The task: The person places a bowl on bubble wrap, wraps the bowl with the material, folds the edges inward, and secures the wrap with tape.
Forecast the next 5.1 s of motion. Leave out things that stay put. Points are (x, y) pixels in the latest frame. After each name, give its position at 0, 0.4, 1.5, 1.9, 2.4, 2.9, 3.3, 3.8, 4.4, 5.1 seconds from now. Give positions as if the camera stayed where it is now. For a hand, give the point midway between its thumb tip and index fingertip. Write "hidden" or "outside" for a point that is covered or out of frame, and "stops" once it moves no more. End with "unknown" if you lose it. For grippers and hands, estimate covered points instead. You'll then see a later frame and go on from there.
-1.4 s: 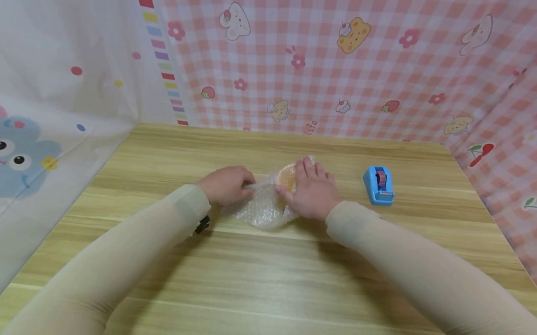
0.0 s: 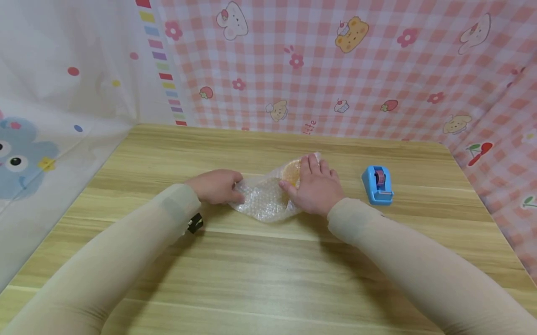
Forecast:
clear bubble wrap sheet: (273, 195) (272, 195) (277, 193) (278, 192) (280, 190) (284, 189) (285, 189) (292, 188) (298, 188) (302, 186)
left hand: (242, 196) (239, 195) (253, 172) (259, 167) (269, 161) (273, 159) (278, 168) (289, 177) (297, 177) (304, 179)

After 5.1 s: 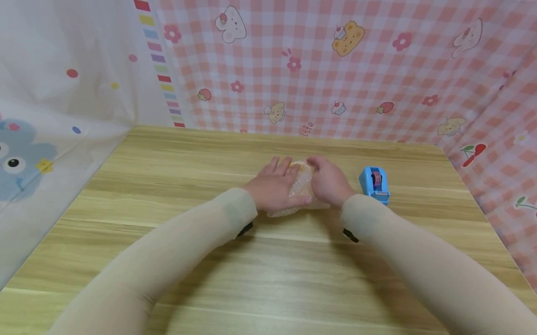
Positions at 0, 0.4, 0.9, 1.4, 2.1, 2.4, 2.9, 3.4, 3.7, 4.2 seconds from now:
right hand: (309, 167) (308, 168) (311, 169) (314, 170) (334, 168) (351, 167) (379, 178) (378, 187) stops

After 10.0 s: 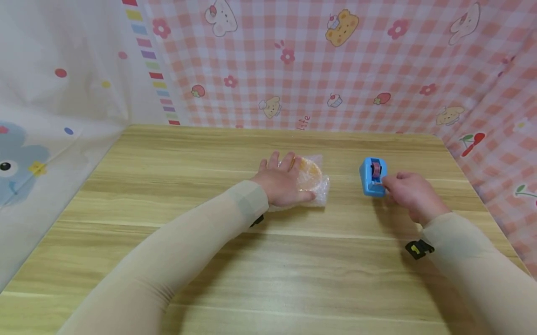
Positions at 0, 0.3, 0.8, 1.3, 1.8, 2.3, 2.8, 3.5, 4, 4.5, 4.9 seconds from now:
right hand: (378, 184) (376, 190) (374, 192) (373, 193) (373, 195) (373, 196) (373, 195) (374, 195) (374, 195) (374, 196) (376, 199)

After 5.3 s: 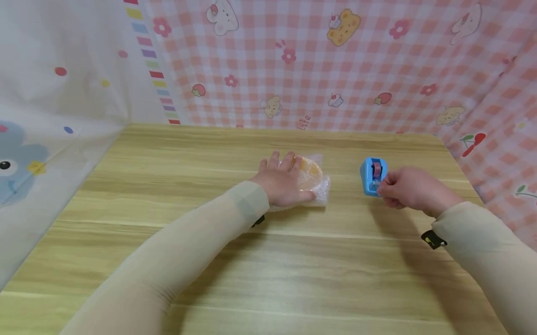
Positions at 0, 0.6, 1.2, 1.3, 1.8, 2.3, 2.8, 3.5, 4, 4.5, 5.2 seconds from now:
piece of clear tape: (378, 191) (357, 176) (336, 168) (334, 166) (319, 168) (308, 173) (304, 176) hidden hidden hidden (305, 179)
right hand: (374, 194) (351, 177) (333, 168) (331, 168) (317, 170) (307, 174) (305, 177) (306, 179) (307, 179) stops

